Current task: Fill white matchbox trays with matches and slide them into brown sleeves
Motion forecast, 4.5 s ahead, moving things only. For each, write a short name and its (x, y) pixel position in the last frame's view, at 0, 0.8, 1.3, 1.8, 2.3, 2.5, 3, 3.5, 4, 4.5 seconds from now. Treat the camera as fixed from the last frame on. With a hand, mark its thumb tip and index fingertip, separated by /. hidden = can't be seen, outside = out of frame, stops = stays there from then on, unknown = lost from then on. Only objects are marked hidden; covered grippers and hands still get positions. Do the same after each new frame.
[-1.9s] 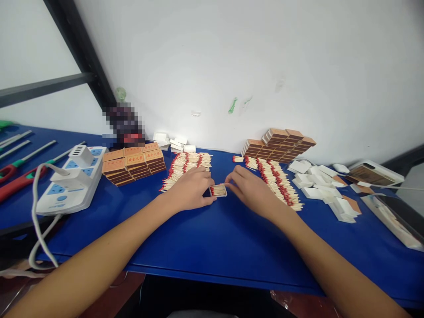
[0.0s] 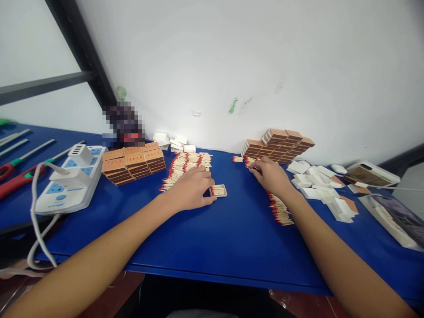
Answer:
small bunch of red-tipped matches: hidden hidden hidden hidden (236, 165) (236, 168) (231, 177) (219, 188) hidden hidden
right hand: (251, 168)/(250, 170) (227, 181)/(226, 184) (234, 172)/(231, 172) (240, 166)/(235, 161) (239, 165)/(236, 165) (238, 166)/(238, 168) (234, 176)/(234, 178) (223, 186)/(222, 188) (237, 177)/(236, 180) (222, 197)/(219, 188)

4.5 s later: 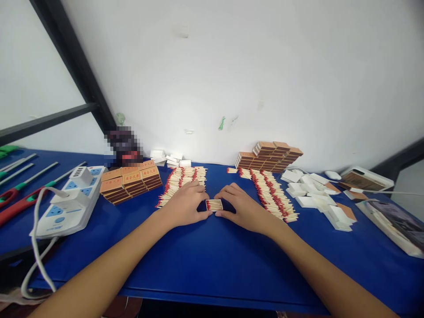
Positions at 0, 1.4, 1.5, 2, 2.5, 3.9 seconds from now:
brown matchbox sleeve: (265, 145) (247, 180) (241, 194) (233, 201) (234, 200) (227, 199)
left hand: (211, 211)/(208, 204) (211, 207)/(208, 200) (211, 207)/(209, 199) (212, 207)/(210, 198) (214, 207)/(213, 197) (223, 211)/(223, 196)
right hand: (217, 212)/(213, 203) (242, 184)/(244, 174) (237, 201)/(236, 190) (229, 209)/(226, 197) (228, 209)/(224, 196) (234, 192)/(221, 184)

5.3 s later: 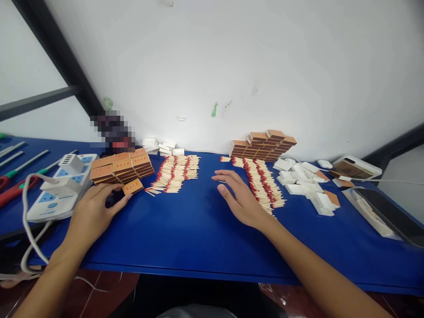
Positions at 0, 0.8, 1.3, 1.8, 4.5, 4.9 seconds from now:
left hand: (128, 194)/(125, 188) (129, 180)/(128, 177) (132, 174)/(124, 144) (134, 173)/(123, 149) unknown

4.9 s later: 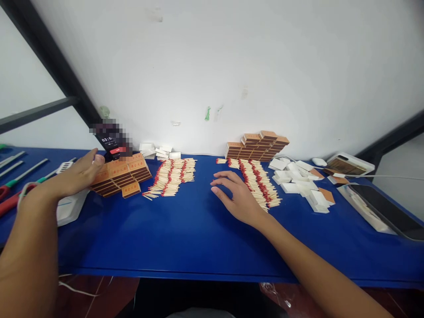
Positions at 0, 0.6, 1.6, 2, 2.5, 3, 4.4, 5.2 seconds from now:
small bunch of red-tipped matches: hidden hidden (218, 181) (207, 190) hidden hidden hidden hidden
small bunch of red-tipped matches: hidden hidden hidden hidden hidden hidden (232, 172) (229, 182)
right hand: (214, 189)/(211, 187) (216, 186)/(213, 184) (217, 180)/(220, 183) (210, 188)/(213, 191) (222, 174)/(222, 177) (234, 167)/(236, 169) (234, 170)/(236, 173) (231, 181)/(231, 183)

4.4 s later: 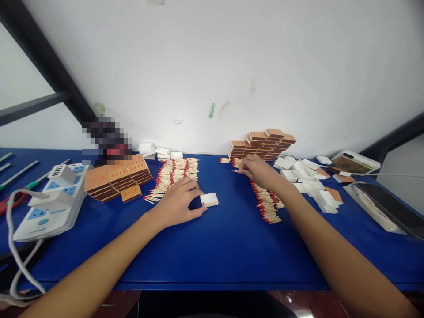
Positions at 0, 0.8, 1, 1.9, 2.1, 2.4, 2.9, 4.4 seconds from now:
small bunch of red-tipped matches: (237, 172) (234, 183) (233, 182) (209, 202) hidden hidden hidden hidden
right hand: (239, 170)/(241, 174) (237, 181)/(237, 184) (236, 180)/(237, 182) (210, 198)/(212, 202) (222, 186)/(222, 187) (236, 174)/(237, 177) (241, 167)/(241, 171) (222, 183)/(222, 187)

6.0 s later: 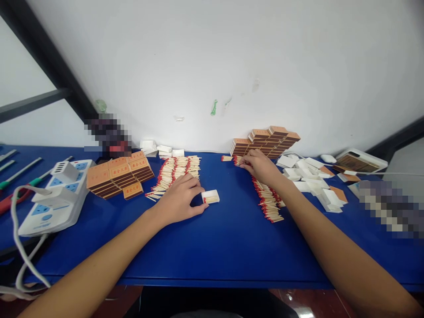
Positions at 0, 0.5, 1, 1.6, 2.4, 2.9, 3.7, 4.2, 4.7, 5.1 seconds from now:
small bunch of red-tipped matches: hidden (240, 164) (214, 188) hidden hidden hidden hidden hidden hidden hidden
right hand: (241, 164)/(241, 166) (240, 164)/(241, 167) (217, 184)/(220, 188) (241, 163)/(240, 165) (241, 165)/(242, 167) (240, 165)/(241, 168) (211, 190)/(213, 194) (241, 163)/(240, 166) (238, 165)/(239, 168) (213, 191)/(214, 197)

